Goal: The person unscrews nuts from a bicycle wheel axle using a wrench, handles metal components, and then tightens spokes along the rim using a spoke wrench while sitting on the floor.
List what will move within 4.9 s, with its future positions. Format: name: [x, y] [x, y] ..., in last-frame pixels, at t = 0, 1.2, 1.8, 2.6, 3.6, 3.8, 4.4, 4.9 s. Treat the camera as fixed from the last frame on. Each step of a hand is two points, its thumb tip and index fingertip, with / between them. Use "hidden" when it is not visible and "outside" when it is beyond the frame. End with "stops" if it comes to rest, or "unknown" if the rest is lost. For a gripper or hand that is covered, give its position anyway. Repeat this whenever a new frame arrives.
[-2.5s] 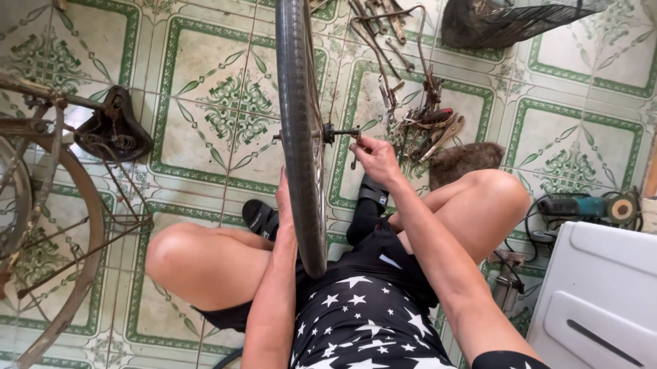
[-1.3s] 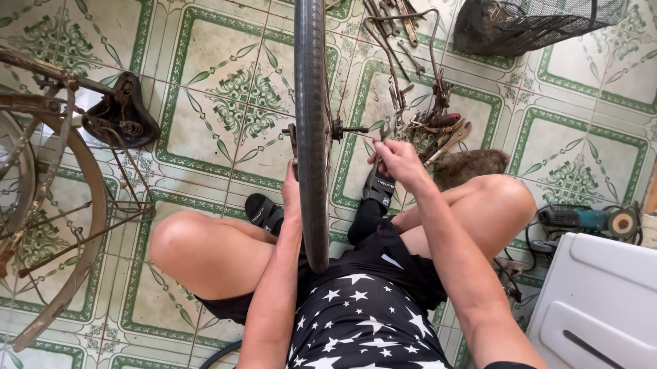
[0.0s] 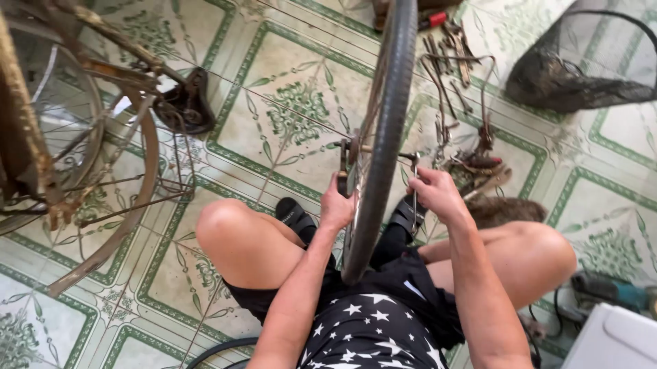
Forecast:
bicycle wheel: [378, 144] [353, 148] [358, 145] [358, 146] [351, 145] [352, 146] [359, 147] [344, 145]
silver combination wrench: [415, 193] [425, 166] [419, 195] [405, 166] [422, 192] [421, 193] [424, 193] [427, 184]
left hand: [357, 189]/[338, 170] [335, 185]/[343, 187] [340, 178]/[349, 181] [344, 180]/[351, 178] [351, 194]/[344, 201] [336, 186]/[338, 193] [347, 179]/[354, 171] [339, 190]/[338, 192]
right hand: [410, 179]/[409, 183] [422, 172]/[421, 163] [414, 171]/[411, 183] [402, 168]/[402, 167] [416, 172]/[413, 184] [415, 172]/[411, 185] [415, 171]/[414, 185] [417, 159]/[417, 173]

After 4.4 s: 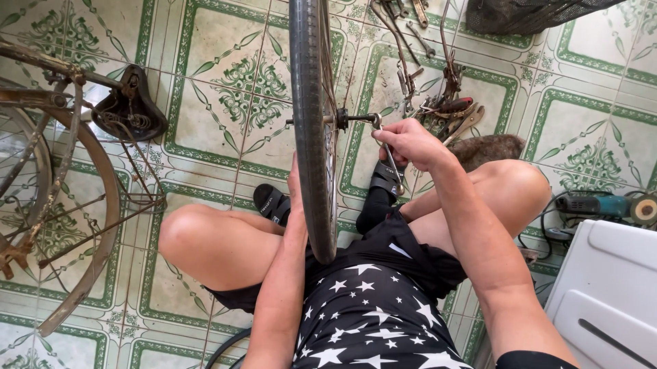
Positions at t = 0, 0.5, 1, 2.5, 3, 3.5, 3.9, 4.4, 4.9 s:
bicycle wheel: [315, 119] [305, 118] [295, 119] [262, 115] [252, 125] [253, 111] [282, 119] [305, 112] [347, 108]
silver combination wrench: [389, 155] [392, 143] [382, 137] [511, 60] [517, 75] [522, 89] [527, 101] [456, 73] [394, 81]
rusty pliers with black and yellow handles: hidden hidden [299, 144] [285, 147] [280, 161] [289, 146] [296, 139] [301, 138] [307, 138]
black wire mesh basket: [526, 13] [526, 13] hidden [494, 19] [498, 34] [502, 46] [505, 55] [496, 39] [496, 39]
left hand: [309, 155]/[315, 145] [309, 167]/[309, 168] [315, 160]/[310, 156] [291, 168]/[294, 160] [289, 180]/[289, 172] [300, 165]/[296, 157] [316, 161]/[309, 155] [321, 157]/[300, 143] [317, 152]/[299, 141]
right hand: [376, 133]/[378, 147] [377, 120]/[380, 134] [369, 114]/[370, 128] [509, 16]/[517, 25] unknown

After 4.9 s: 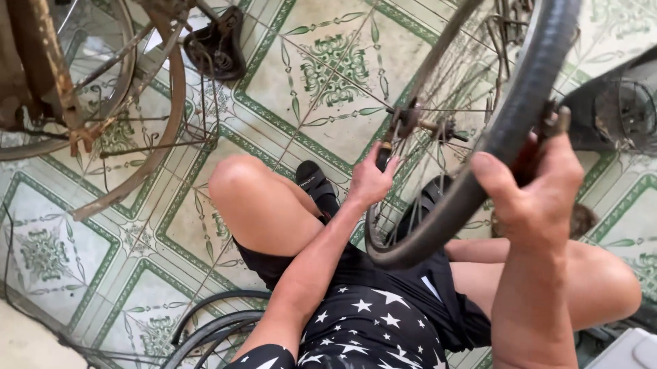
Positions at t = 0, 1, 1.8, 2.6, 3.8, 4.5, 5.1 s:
bicycle wheel: [457, 128] [520, 136] [511, 136] [513, 117] [533, 114] [492, 152] [494, 137]
silver combination wrench: [556, 123] [621, 146] hidden [480, 128] [501, 125] hidden hidden
rusty pliers with black and yellow handles: [389, 141] [314, 129] hidden [599, 135] [604, 83] [391, 100] [205, 114]
left hand: [395, 159]/[379, 141] [327, 135]/[327, 130] unknown
right hand: [482, 151]/[511, 118] [553, 163]/[559, 153] [454, 163]/[464, 113] [487, 187]/[455, 129] [514, 182]/[466, 133] [482, 128]/[470, 119] [631, 120]/[596, 117]

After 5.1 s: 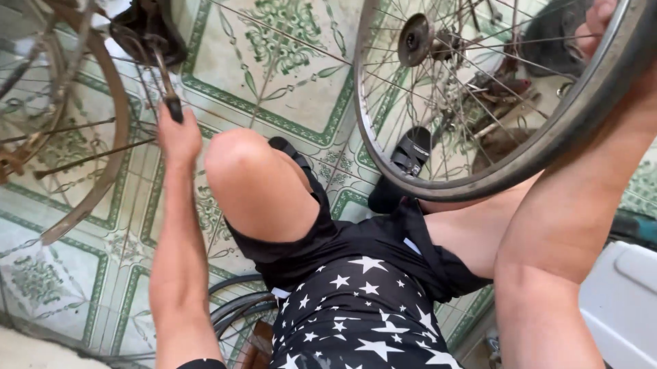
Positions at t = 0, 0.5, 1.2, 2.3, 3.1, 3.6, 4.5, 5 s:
bicycle wheel: [477, 56] [460, 43] [423, 45] [487, 45] [445, 107] [398, 89] [370, 32] [382, 22]
silver combination wrench: hidden [553, 79] [491, 113] [609, 110] [535, 88] [495, 76] [370, 131] [348, 131]
left hand: [188, 109]/[175, 99] [250, 177]/[243, 177] [246, 177]/[241, 178] [236, 167]/[226, 166] [475, 54]/outside outside [359, 15]/outside [368, 89]/[352, 43]
right hand: [623, 7]/[585, 13] outside/[593, 2] outside outside [507, 10]/[486, 17] [462, 74]/[455, 75] [357, 137]/[359, 140] [343, 137]/[342, 131]

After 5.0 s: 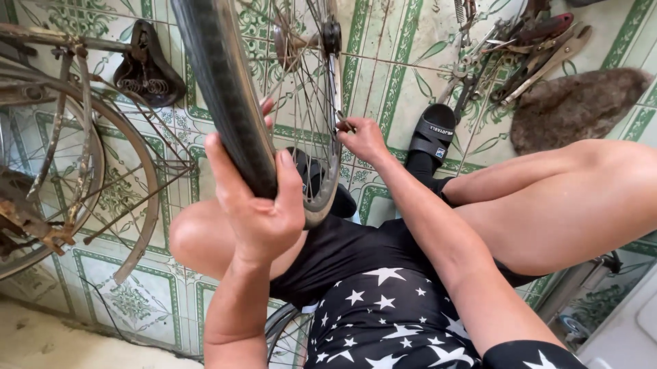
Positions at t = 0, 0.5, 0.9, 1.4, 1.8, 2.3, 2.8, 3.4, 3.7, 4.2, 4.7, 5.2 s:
bicycle wheel: [272, 72] [272, 59] [271, 66] [269, 78] [269, 70] [276, 56] [274, 51] [269, 61] [260, 80] [254, 84] [253, 89] [253, 89]
left hand: [283, 154]/[239, 116] [277, 165]/[228, 120] [273, 161]/[225, 117] [276, 147]/[229, 107] [272, 148]/[222, 106] [269, 146]/[220, 103] [269, 144]/[224, 102] [268, 143]/[219, 102] [263, 142]/[212, 100] [259, 140]/[213, 103] [261, 145]/[202, 106] [258, 144]/[203, 106]

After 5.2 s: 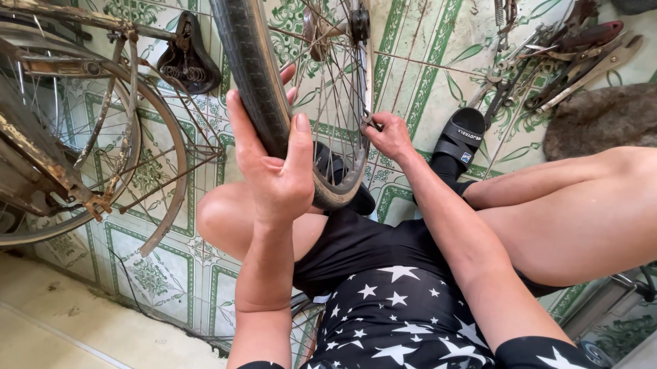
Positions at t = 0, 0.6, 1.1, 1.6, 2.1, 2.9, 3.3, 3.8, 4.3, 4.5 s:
bicycle wheel: [298, 67] [301, 62] [305, 52] [307, 47] [302, 46] [281, 75] [281, 82] [265, 85] stops
silver combination wrench: [371, 122] [370, 122] [371, 123] [374, 124] [376, 122] [375, 117] [378, 116] [381, 113] [377, 116] [377, 119]
left hand: [297, 119]/[252, 79] [300, 116]/[263, 75] [297, 119]/[257, 75] [296, 119]/[258, 76] [293, 118]/[248, 76] [274, 117]/[219, 77] [270, 110]/[212, 73] [247, 111]/[191, 79] [242, 111]/[190, 74] [238, 111]/[193, 73]
right hand: [364, 127]/[366, 122] [363, 129]/[365, 124] [364, 130]/[369, 124] [367, 129]/[367, 125] [368, 128]/[370, 123] [369, 123]/[371, 119] [374, 123]/[374, 119] [375, 116]/[377, 112] [375, 121]/[373, 115] [375, 123]/[373, 117]

